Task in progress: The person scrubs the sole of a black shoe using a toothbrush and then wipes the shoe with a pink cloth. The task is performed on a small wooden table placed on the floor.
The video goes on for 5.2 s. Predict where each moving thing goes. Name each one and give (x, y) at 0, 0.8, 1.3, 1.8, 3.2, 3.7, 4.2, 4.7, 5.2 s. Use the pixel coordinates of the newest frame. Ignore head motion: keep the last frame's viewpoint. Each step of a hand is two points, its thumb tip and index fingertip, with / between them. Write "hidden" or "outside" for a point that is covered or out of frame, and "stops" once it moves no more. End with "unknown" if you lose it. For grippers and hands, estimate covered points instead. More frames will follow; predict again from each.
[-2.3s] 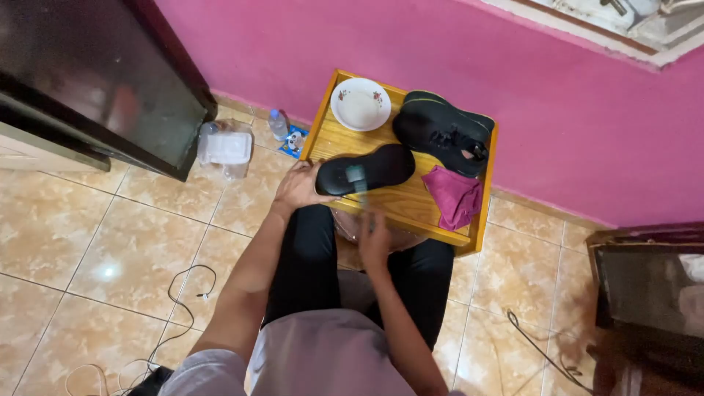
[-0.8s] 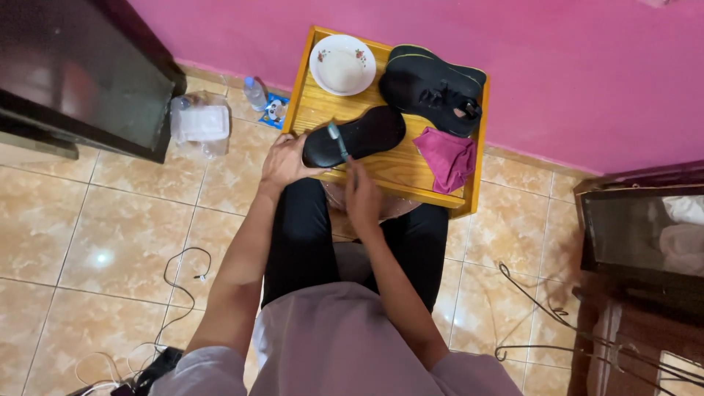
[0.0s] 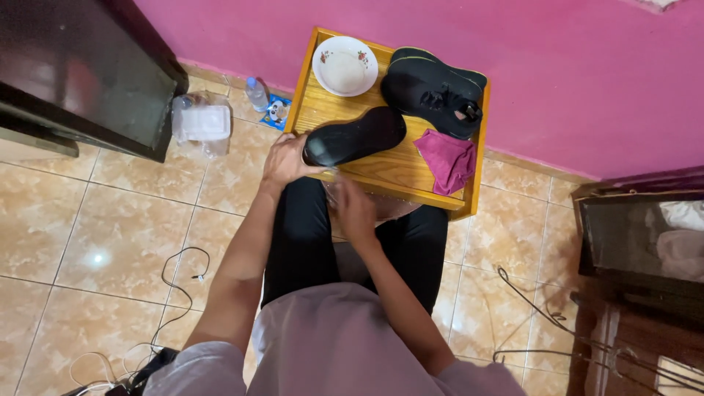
toothbrush: (329, 175) (366, 158) (341, 169) (347, 144) (342, 175) (356, 175) (365, 171) (348, 176) (343, 182)
right hand: (336, 187)/(335, 177) (369, 180)/(370, 171) (346, 190)/(344, 175) (353, 169)/(349, 151) (346, 199)/(351, 186) (364, 197)/(363, 191) (366, 192)/(363, 186) (353, 199)/(352, 190) (350, 206)/(349, 195)

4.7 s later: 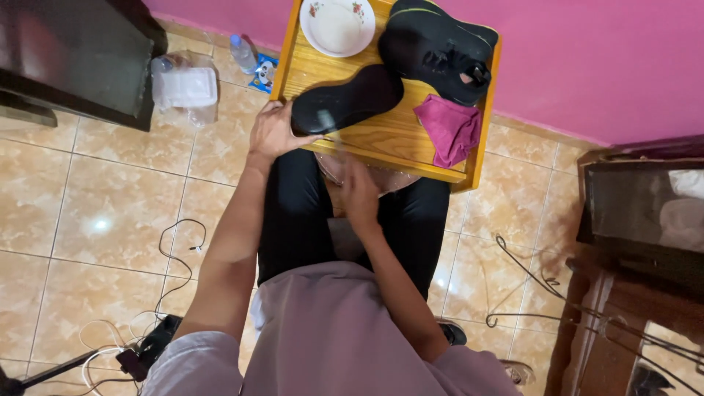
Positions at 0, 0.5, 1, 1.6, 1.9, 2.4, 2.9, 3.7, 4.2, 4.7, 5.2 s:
black shoe insole: (348, 101) (349, 99) (349, 100) (347, 99) (343, 102) (334, 99) (342, 109) (342, 120) (338, 122) stops
toothbrush: (338, 143) (332, 149) (382, 122) (384, 118) (403, 116) (404, 118) (411, 125) (402, 134) (366, 148) (406, 141) (425, 135)
left hand: (319, 141)/(294, 114) (319, 142)/(296, 112) (322, 139)/(297, 111) (318, 139)/(296, 109) (316, 140)/(294, 108) (306, 133)/(283, 101) (334, 146)/(297, 115) (322, 159)/(293, 103) (320, 156)/(289, 104) stops
right hand: (344, 169)/(343, 159) (341, 176)/(339, 163) (387, 148)/(387, 140) (389, 140)/(389, 137) (404, 137)/(402, 132) (406, 140)/(405, 138) (412, 139)/(410, 128) (401, 147)/(399, 134) (377, 168)/(375, 154) (405, 151)/(405, 139) (416, 158)/(429, 133)

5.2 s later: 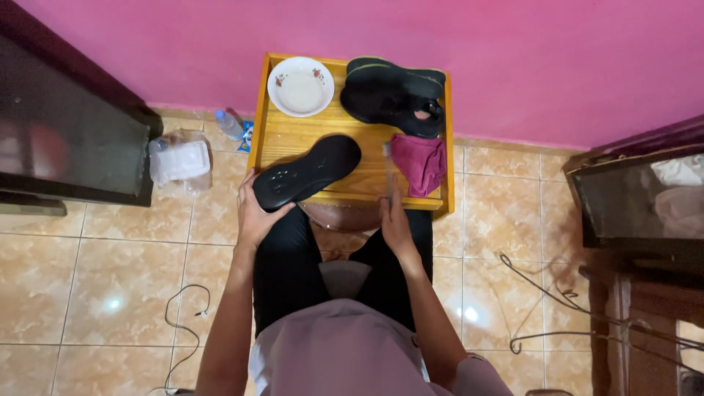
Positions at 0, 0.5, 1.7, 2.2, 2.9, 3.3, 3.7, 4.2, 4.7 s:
toothbrush: (389, 177) (351, 180) (363, 173) (360, 168) (317, 173) (338, 165) (330, 179) (329, 181) (368, 173)
right hand: (385, 200)/(393, 175) (363, 196)/(366, 178) (365, 186)/(362, 186) (365, 183)/(360, 171) (328, 189)/(318, 174) (348, 182)/(339, 166) (340, 199)/(330, 179) (342, 200)/(332, 184) (371, 189)/(368, 172)

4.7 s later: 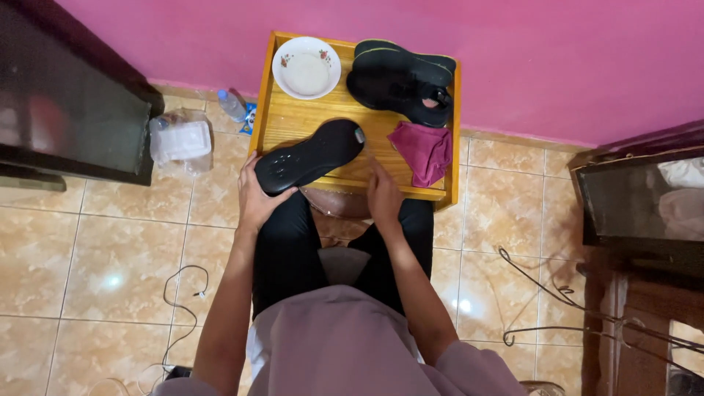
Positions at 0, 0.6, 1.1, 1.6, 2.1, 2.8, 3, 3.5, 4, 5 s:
toothbrush: (371, 160) (374, 167) (351, 166) (382, 164) (385, 171) (374, 165) (382, 158) (350, 159) (362, 146) (362, 167)
right hand: (373, 176)/(371, 158) (378, 182)/(377, 171) (358, 186)/(351, 171) (387, 181)/(385, 166) (386, 189)/(386, 175) (370, 185)/(370, 171) (383, 177)/(383, 155) (354, 174)/(349, 161) (367, 156)/(364, 143) (367, 184)/(366, 173)

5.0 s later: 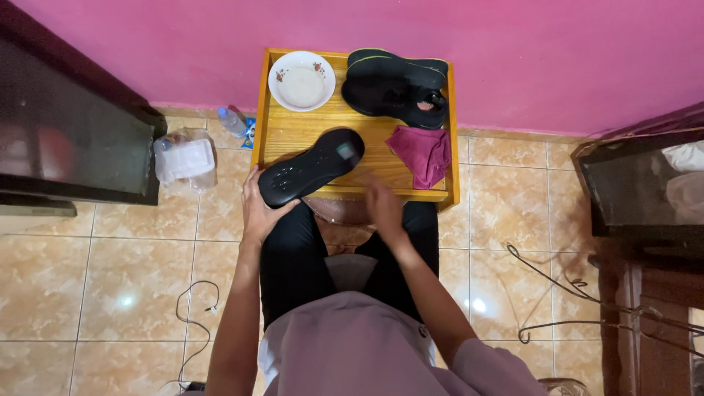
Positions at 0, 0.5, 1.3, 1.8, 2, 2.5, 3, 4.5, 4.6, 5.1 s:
toothbrush: (361, 173) (361, 179) (370, 172) (370, 178) (367, 176) (382, 166) (386, 166) (292, 201) (312, 184) (299, 187)
right hand: (367, 189)/(366, 179) (368, 198)/(364, 194) (375, 183)/(373, 179) (378, 187)/(369, 183) (372, 183)/(365, 186) (380, 166)/(380, 175) (368, 186)/(386, 182) (299, 218)/(296, 202) (313, 206)/(313, 190) (302, 202)/(300, 184)

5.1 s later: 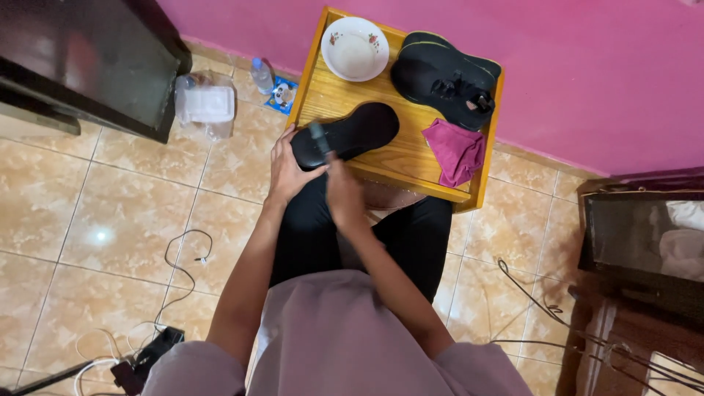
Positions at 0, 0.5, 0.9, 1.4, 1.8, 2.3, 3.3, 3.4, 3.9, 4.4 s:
toothbrush: (329, 155) (316, 155) (328, 156) (346, 153) (343, 159) (337, 170) (339, 170) (376, 159) (399, 147) (402, 135)
right hand: (329, 171)/(331, 153) (323, 173)/(318, 158) (326, 170)/(328, 157) (348, 172)/(344, 156) (348, 181)/(344, 168) (339, 191)/(340, 175) (353, 194)/(344, 175) (378, 179)/(376, 165) (398, 165)/(396, 164) (403, 153)/(399, 152)

